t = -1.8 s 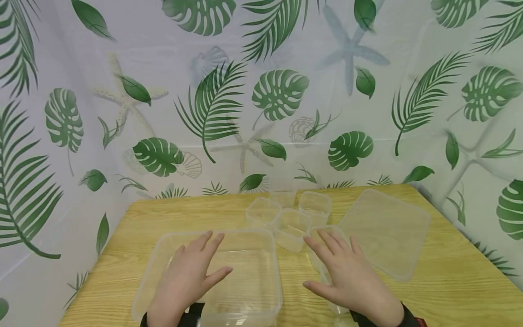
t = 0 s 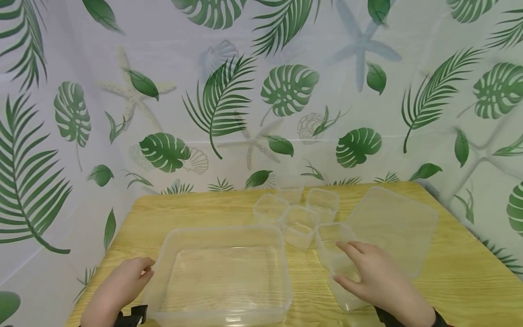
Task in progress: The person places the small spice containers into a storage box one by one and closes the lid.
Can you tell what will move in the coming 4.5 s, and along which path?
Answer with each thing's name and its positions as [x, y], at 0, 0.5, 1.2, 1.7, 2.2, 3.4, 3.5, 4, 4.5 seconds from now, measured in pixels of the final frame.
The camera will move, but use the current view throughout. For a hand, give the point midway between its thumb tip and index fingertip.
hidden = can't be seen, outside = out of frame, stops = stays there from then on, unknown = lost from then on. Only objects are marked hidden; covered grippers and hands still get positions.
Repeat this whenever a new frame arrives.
small clear plastic container: [348, 291] [348, 291] [350, 282] [348, 281] [347, 283] [248, 251] [248, 255] [249, 270] [251, 273]
right hand: [336, 252] [350, 259] [356, 265] [354, 270] [353, 270] [260, 240] [257, 245] [258, 252] [263, 255]

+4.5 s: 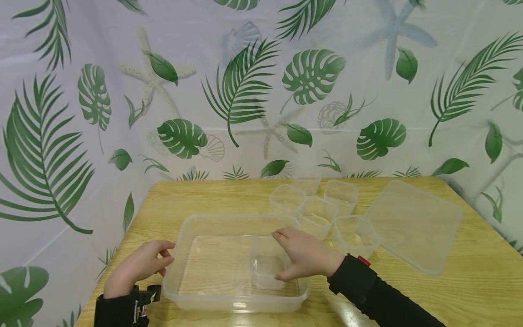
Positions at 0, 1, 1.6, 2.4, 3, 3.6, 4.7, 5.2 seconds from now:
small clear plastic container: [270, 263] [241, 254] [215, 245] [208, 242] [204, 240] stops
right hand: [280, 246] [258, 244] [232, 232] unknown

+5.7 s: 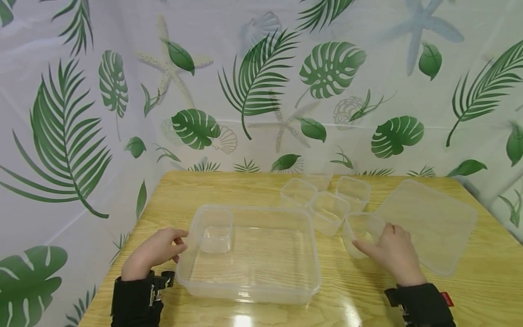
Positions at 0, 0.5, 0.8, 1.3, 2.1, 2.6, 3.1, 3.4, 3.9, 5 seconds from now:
small clear plastic container: [364, 234] [365, 234] [365, 235] [366, 239] [327, 225] [286, 241] [279, 253] [277, 254] [274, 254] [268, 241]
right hand: [369, 229] [368, 233] [367, 232] [373, 231] [335, 223] [297, 232] [289, 240] [289, 242] [288, 242] [287, 227]

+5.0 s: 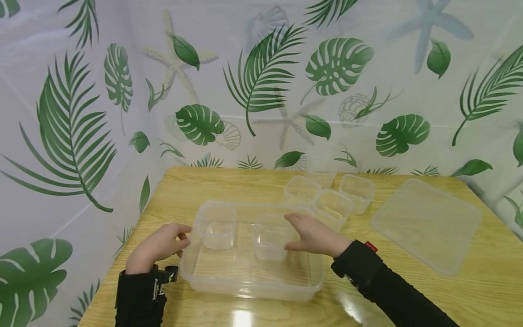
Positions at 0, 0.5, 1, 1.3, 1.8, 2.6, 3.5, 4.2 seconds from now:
small clear plastic container: [271, 238] [262, 231] [254, 229] stops
right hand: [291, 225] [282, 219] [275, 218] [275, 219] [276, 219] [309, 197] [337, 201] [339, 203]

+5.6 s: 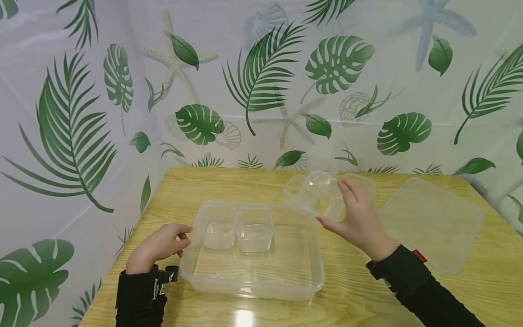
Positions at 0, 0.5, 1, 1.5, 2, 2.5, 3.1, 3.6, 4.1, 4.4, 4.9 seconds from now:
small clear plastic container: [320, 195] [300, 226] [299, 236] [296, 243] [295, 246] [294, 248] [294, 248] [292, 238] [291, 232] stops
right hand: [330, 197] [312, 221] [311, 231] [307, 234] [305, 235] [304, 237] [305, 235] [304, 228] [304, 223] [304, 221] unknown

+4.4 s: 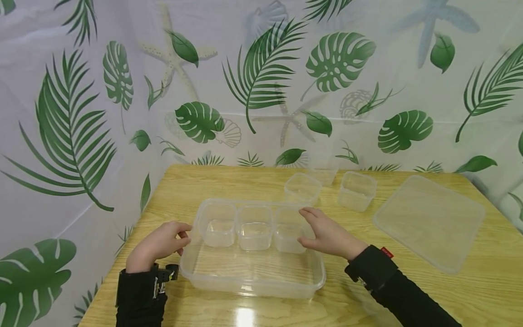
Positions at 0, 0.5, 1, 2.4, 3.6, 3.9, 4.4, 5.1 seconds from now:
small clear plastic container: [358, 191] [358, 191] [358, 191] [355, 192] [353, 200] [354, 203] [350, 195] [315, 232]

